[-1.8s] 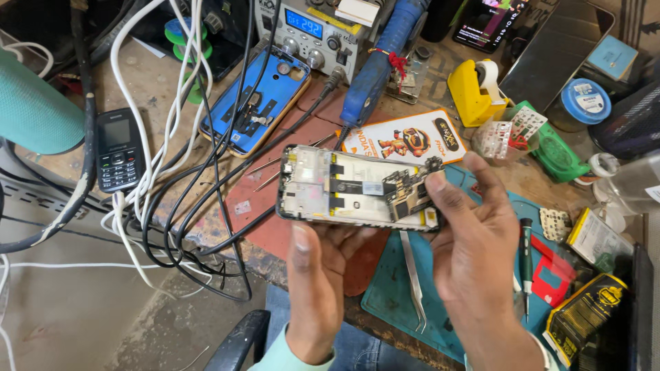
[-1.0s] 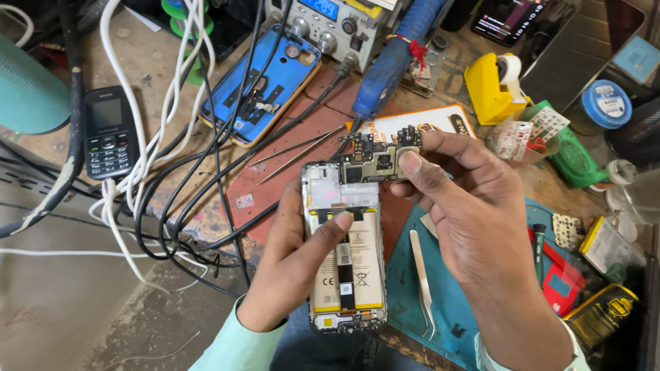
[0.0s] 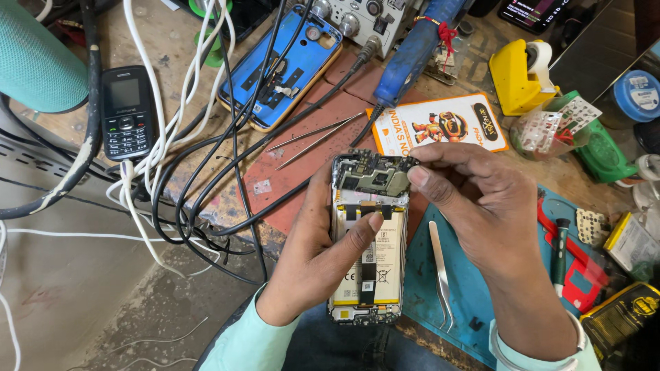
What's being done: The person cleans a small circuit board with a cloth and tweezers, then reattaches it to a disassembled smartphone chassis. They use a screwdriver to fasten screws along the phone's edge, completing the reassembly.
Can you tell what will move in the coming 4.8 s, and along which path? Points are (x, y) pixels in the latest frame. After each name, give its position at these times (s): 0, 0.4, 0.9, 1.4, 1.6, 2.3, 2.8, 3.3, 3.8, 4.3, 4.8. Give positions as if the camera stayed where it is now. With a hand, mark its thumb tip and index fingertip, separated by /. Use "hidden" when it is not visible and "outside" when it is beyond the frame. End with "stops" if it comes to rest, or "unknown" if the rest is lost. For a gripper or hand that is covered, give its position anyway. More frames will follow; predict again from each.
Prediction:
small phone circuit board: (375, 174) (378, 183) (379, 185) (378, 186) (378, 184) (377, 185) (378, 189) (374, 190) stops
left hand: (378, 220)/(363, 161) (379, 222)/(366, 164) (348, 197)/(356, 159) (346, 201)/(351, 159) (349, 201)/(354, 161) (349, 200)/(348, 157) (351, 202)/(357, 164) (346, 205)/(354, 165) (342, 202)/(356, 170) (339, 208)/(347, 169) (351, 208)/(355, 179)
right hand: (421, 179)/(422, 154) (426, 180)/(422, 158) (425, 179)/(423, 159) (424, 179)/(423, 159) (424, 179)/(421, 159) (421, 185)/(427, 156) (419, 187)/(421, 171) (416, 189)/(421, 171) (407, 189)/(416, 168) (407, 193)/(396, 185) (401, 209)/(384, 169)

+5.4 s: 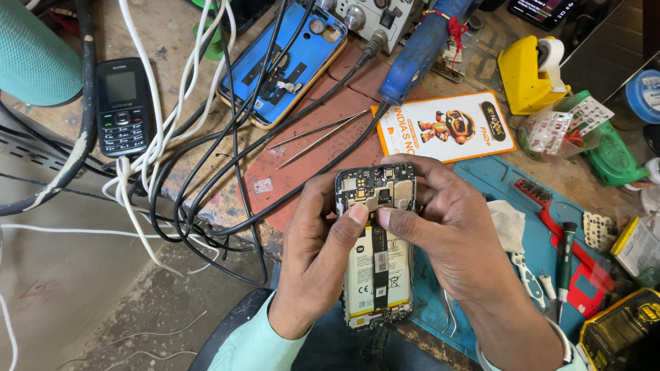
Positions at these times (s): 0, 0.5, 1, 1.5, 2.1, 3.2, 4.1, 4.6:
opened black Redmi smartphone: (375, 246) (378, 248) (371, 244) (372, 241) (374, 241) (353, 217) (302, 298) (292, 277)
small phone circuit board: (376, 190) (378, 192) (365, 186) (366, 183) (370, 187) (307, 159) (237, 268) (223, 257)
left hand: (358, 212)/(358, 183) (361, 211)/(362, 184) (346, 204)/(347, 177) (347, 204)/(346, 178) (351, 211)/(350, 182) (264, 205)/(295, 152) (227, 340)/(282, 259) (249, 271)/(261, 261)
right hand: (384, 215)/(387, 166) (380, 218)/(391, 171) (399, 215)/(378, 171) (395, 211)/(386, 167) (397, 210)/(393, 176) (389, 227)/(362, 191) (357, 298)/(319, 262) (349, 309)/(310, 270)

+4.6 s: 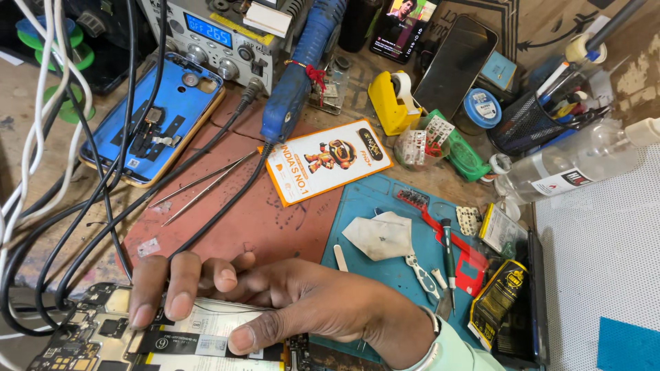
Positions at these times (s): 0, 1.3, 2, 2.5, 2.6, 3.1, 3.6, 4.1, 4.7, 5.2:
opened black Redmi smartphone: (186, 332) (224, 270) (222, 268) (223, 270) (223, 269) (221, 271) (217, 268) (214, 266) stops
green precision screwdriver: (450, 260) (450, 260) (450, 260) (490, 228) (506, 253) (328, 258) (317, 255) (314, 243) (311, 242) (310, 239)
left hand: (135, 338)/(147, 324) (184, 245)/(194, 233) (170, 252)/(190, 240) (171, 251)/(187, 240) (171, 251)/(187, 243) (169, 252)/(190, 237) (173, 249)/(187, 237) (168, 250)/(182, 237) (167, 250)/(183, 239) (172, 248)/(186, 239)
right hand: (243, 348)/(211, 318) (260, 250)/(256, 210) (386, 295)/(399, 259) (478, 246)/(482, 254) (498, 235)/(493, 240) (288, 260)/(299, 247) (275, 261)/(295, 242) (267, 255)/(287, 235) stops

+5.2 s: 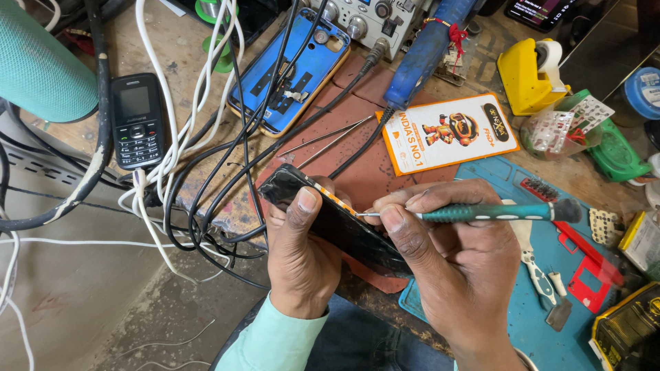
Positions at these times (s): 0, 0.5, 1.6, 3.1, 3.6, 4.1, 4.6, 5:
opened black Redmi smartphone: (337, 222) (338, 222) (338, 223) (338, 222) (338, 221) (338, 221) (348, 211) (347, 210)
green precision screwdriver: (472, 212) (473, 212) (471, 210) (469, 210) (468, 208) (469, 207) (466, 184) (463, 184)
left hand: (308, 198)/(313, 193) (310, 194)/(310, 185) (310, 196)/(315, 189) (311, 196)/(311, 185) (309, 195)/(313, 186) (311, 194)/(313, 186) (322, 182)/(324, 172) (324, 181)/(323, 172)
right hand: (395, 220)/(421, 205) (398, 219)/(422, 205) (396, 218)/(422, 201) (396, 217)/(422, 201) (395, 215)/(420, 201) (396, 215)/(422, 201) (411, 190)/(432, 177) (410, 191)/(431, 177)

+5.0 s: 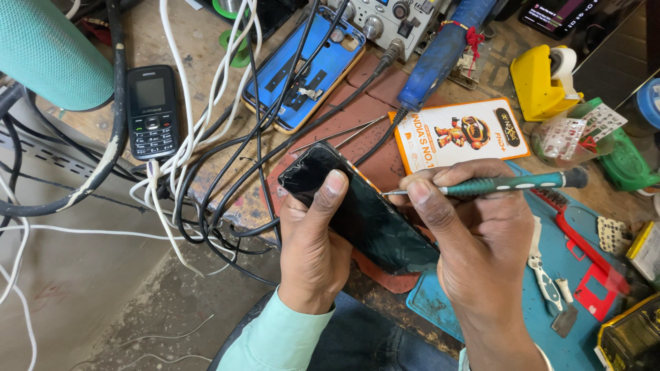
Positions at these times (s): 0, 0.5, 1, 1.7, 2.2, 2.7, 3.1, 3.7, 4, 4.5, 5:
green precision screwdriver: (487, 185) (547, 186) (538, 230) (521, 237) (521, 234) (519, 240) stops
left hand: (337, 178)/(336, 170) (338, 174)/(332, 163) (344, 173)/(338, 157) (353, 175)/(346, 157) (347, 175)/(339, 156) (351, 176)/(346, 160) (351, 174)/(343, 156) (353, 176)/(346, 158) stops
right hand: (424, 192)/(446, 179) (487, 178)/(501, 164) (535, 253)/(552, 229) (500, 259)/(518, 237) (498, 258)/(514, 243) (555, 261)/(565, 249) (360, 331)/(365, 325) (340, 342)/(362, 358) (341, 341)/(367, 364) (341, 341)/(369, 367) (342, 349)/(345, 344)

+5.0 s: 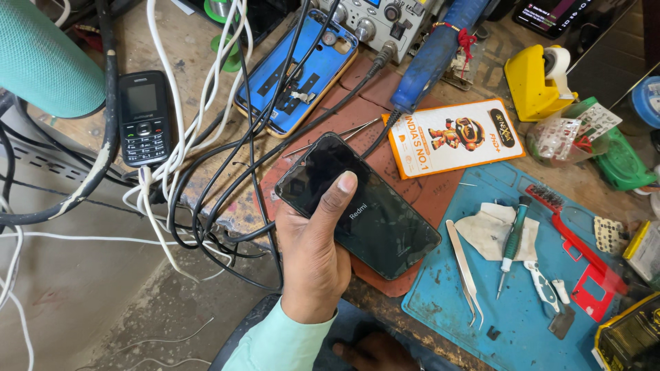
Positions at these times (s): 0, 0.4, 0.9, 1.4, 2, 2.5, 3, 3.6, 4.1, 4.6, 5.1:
left hand: (346, 181)/(341, 165) (346, 180)/(339, 162) (345, 183)/(338, 167) (345, 181)/(332, 163) (346, 184)/(339, 167) (348, 181)/(331, 157) (347, 182)/(327, 154) (345, 182)/(331, 160) stops
right hand: (339, 350)/(343, 345) (333, 348)/(340, 352) (337, 351)/(343, 356) (448, 329)/(455, 331) (445, 360)/(451, 355) (442, 357)/(454, 359) (441, 352)/(455, 358) (442, 350)/(456, 355) (441, 348)/(455, 355) (439, 350)/(457, 361) (438, 349)/(457, 363)

